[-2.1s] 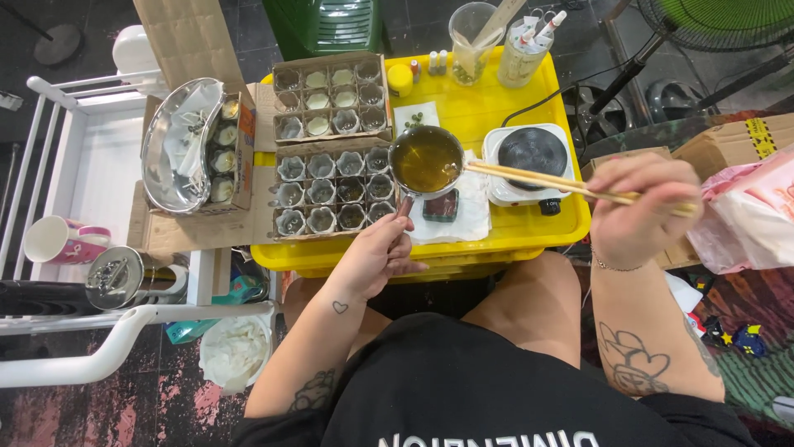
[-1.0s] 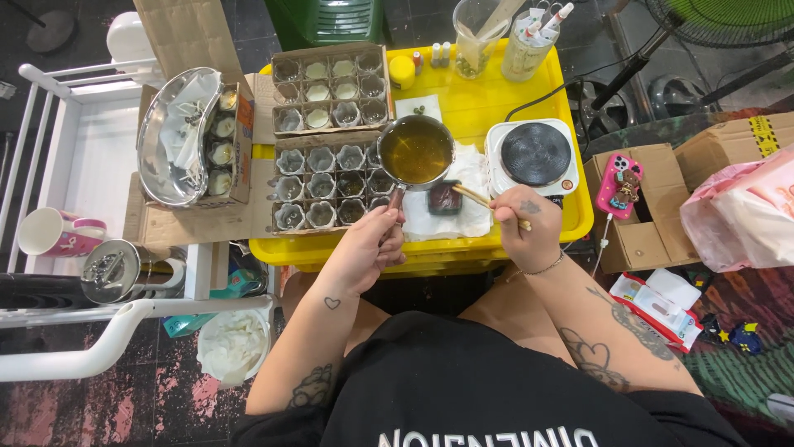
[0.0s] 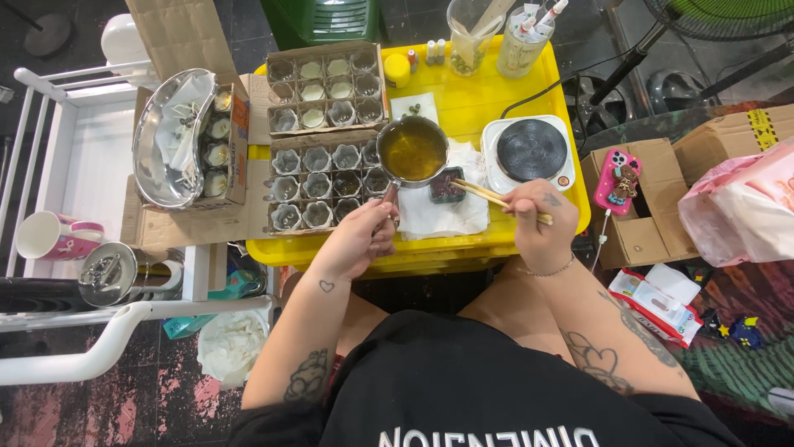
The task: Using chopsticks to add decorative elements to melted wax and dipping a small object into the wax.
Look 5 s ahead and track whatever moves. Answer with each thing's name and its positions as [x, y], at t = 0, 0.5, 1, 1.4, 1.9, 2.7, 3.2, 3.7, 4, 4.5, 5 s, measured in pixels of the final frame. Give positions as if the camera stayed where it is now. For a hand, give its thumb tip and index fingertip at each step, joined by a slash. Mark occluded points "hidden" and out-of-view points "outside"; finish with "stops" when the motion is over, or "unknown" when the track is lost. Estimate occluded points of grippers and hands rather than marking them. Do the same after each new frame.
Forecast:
small steel saucepan with wooden handle: [412, 150] [415, 141] [418, 146] [418, 148] [420, 148] [427, 128] [429, 131] [436, 135] [435, 136] [439, 131] [433, 139]
pair of wooden chopsticks: [502, 200] [522, 212] [525, 214] [526, 214] [525, 213] [514, 207] [504, 200] [527, 183] [510, 209] [508, 204] [522, 218]
left hand: [387, 206]/[393, 214] [382, 193]/[389, 201] [385, 196]/[391, 203] [385, 197]/[392, 203] [385, 196]/[393, 202] [383, 183]/[392, 191] [387, 185]/[395, 193] [389, 190]/[399, 199] [390, 189]/[400, 199] [393, 187]/[402, 195] [396, 196]/[405, 204]
right hand: [513, 197]/[514, 206] [556, 217]/[538, 218] [562, 220]/[544, 220] [560, 219]/[543, 218] [562, 219]/[543, 218] [551, 215]/[534, 218] [525, 199]/[517, 207] [570, 187]/[548, 188] [557, 217]/[536, 213] [546, 207]/[530, 211] [558, 219]/[540, 224]

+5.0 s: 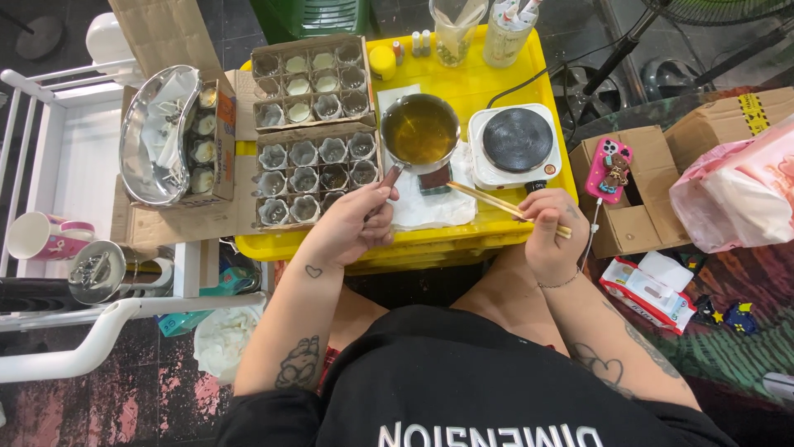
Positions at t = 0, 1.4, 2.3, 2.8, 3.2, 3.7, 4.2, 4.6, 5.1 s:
small steel saucepan with wooden handle: [419, 132] [401, 164] [416, 197] [417, 198] [422, 196] [421, 192] [398, 152] [409, 126] [499, 96]
pair of wooden chopsticks: [510, 209] [482, 171] [495, 178] [496, 178] [494, 176] [495, 171] [489, 179] [488, 178] [475, 198]
small dark square dish: [434, 180] [448, 162] stops
left hand: [384, 190]/[393, 198] [374, 224]/[384, 230] [392, 252]/[401, 256] [394, 253]/[403, 258] [400, 253]/[409, 257] [392, 250]/[402, 255] [364, 221]/[376, 225] [374, 197]/[387, 203] [445, 152]/[454, 163]
right hand: [545, 208]/[528, 214] [484, 172]/[491, 177] [513, 179]/[508, 184] [511, 180]/[507, 184] [511, 175]/[505, 182] [514, 172]/[507, 179] [502, 177]/[501, 182] [502, 175]/[499, 182] [469, 214]/[474, 212]

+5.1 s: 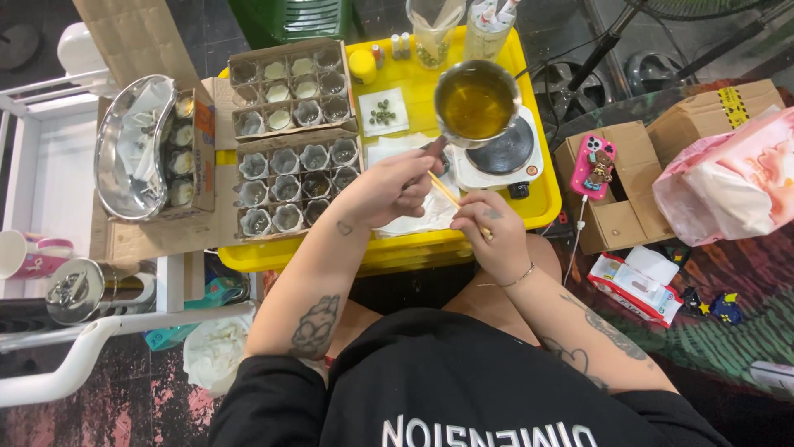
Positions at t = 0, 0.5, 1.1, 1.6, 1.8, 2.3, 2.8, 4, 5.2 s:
small steel saucepan with wooden handle: [476, 103] [515, 109] [514, 116] [517, 120] [514, 119] [510, 124] stops
pair of wooden chopsticks: [459, 204] [473, 211] [474, 208] [466, 200] [467, 199] [470, 194] [471, 196] [485, 192] [482, 215]
small dark square dish: [440, 165] [440, 165] [440, 165] [440, 165] [440, 165] [440, 165] [440, 165] [434, 166] [423, 199]
left hand: [428, 159]/[437, 169] [455, 148]/[464, 160] [450, 148]/[461, 161] [443, 132]/[455, 151] [448, 119]/[450, 139] [438, 100]/[450, 126] [397, 160]/[391, 141] [438, 190]/[413, 156] [424, 224]/[411, 191]
right hand: [454, 220]/[459, 217] [462, 223]/[467, 220] [464, 223]/[468, 220] [464, 222]/[467, 219] [466, 218]/[470, 215] [472, 204]/[476, 207] [482, 196]/[483, 202] [500, 194]/[498, 201] [507, 215]/[500, 220]

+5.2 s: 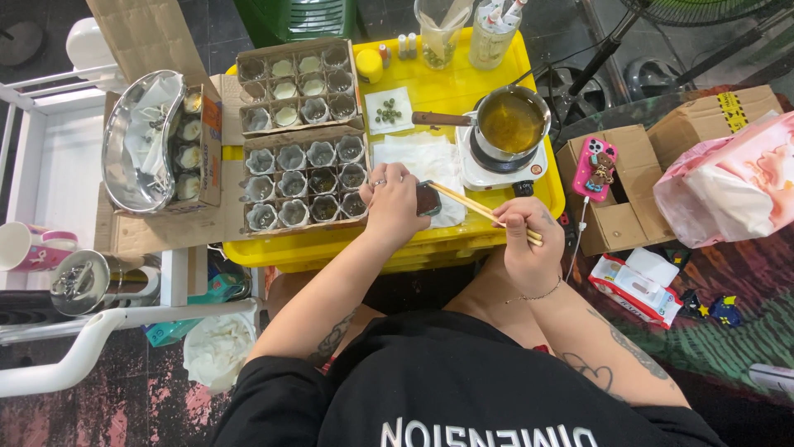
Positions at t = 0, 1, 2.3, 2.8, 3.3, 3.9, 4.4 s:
pair of wooden chopsticks: [485, 212] [479, 207] [488, 203] [487, 205] [488, 204] [471, 208] [467, 206]
left hand: [426, 224]/[413, 190] [429, 224]/[410, 181] [435, 218]/[419, 191] [437, 219]/[420, 188] [437, 220]/[418, 188] [411, 234]/[388, 195] [420, 231]/[394, 197]
right hand: [509, 213]/[502, 218] [495, 202]/[491, 206] [510, 196]/[499, 202] [509, 199]/[498, 204] [510, 199]/[499, 204] [473, 202]/[475, 206] [469, 207]/[471, 208]

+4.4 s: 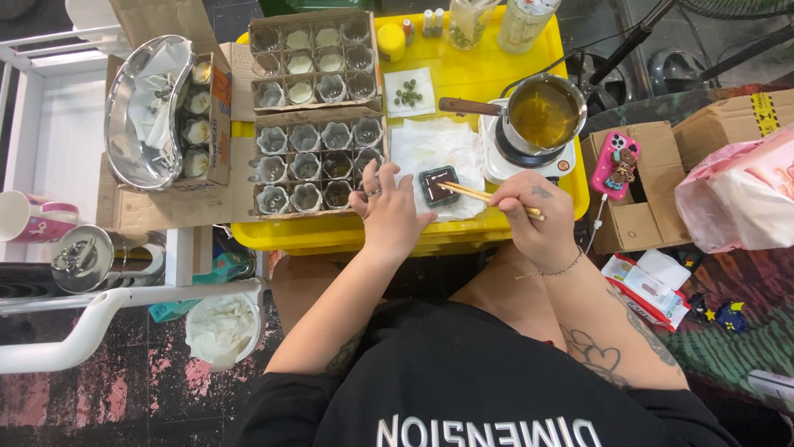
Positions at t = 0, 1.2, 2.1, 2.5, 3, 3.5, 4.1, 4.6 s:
pair of wooden chopsticks: [491, 199] [497, 191] [515, 199] [512, 200] [513, 200] [510, 207] [487, 207] [501, 204]
left hand: [433, 219]/[409, 182] [418, 230]/[403, 205] [443, 211]/[424, 178] [443, 213]/[425, 178] [445, 212]/[423, 180] [445, 215]/[420, 156] [437, 236]/[419, 194] [445, 248]/[427, 204]
right hand: [494, 200]/[494, 201] [516, 171]/[511, 175] [545, 190]/[534, 184] [542, 189]/[532, 187] [544, 192]/[530, 191] [537, 216]/[525, 213] [494, 220]/[497, 212] [507, 220]/[510, 211]

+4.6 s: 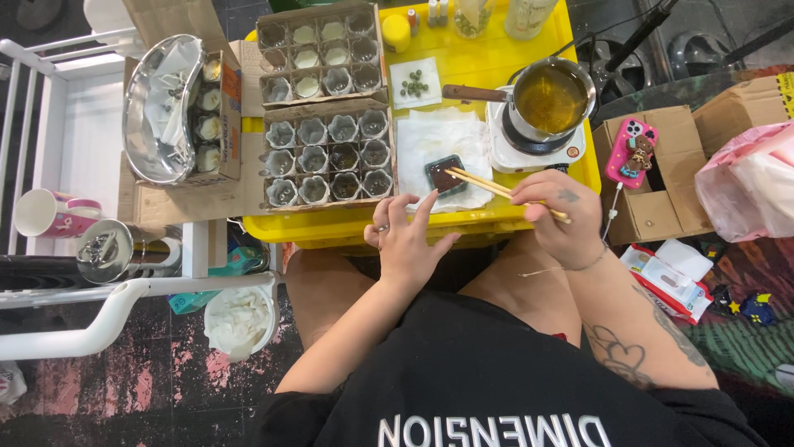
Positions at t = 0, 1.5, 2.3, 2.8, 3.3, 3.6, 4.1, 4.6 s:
pair of wooden chopsticks: [507, 194] [532, 198] [524, 206] [523, 207] [525, 211] [519, 209] [494, 209] [493, 205]
left hand: [454, 240]/[435, 197] [414, 80]/[413, 80] [445, 169]/[444, 163] [438, 159]/[448, 152] [398, 88]/[400, 90] [402, 85]/[403, 82] [408, 91]/[408, 89] [404, 90]/[408, 90]
right hand: [513, 209]/[518, 200] [562, 212]/[549, 208] [543, 214]/[537, 213] [540, 216]/[536, 215] [549, 223]/[539, 222] [538, 224]/[533, 221] [506, 238]/[506, 214] [506, 232]/[508, 211]

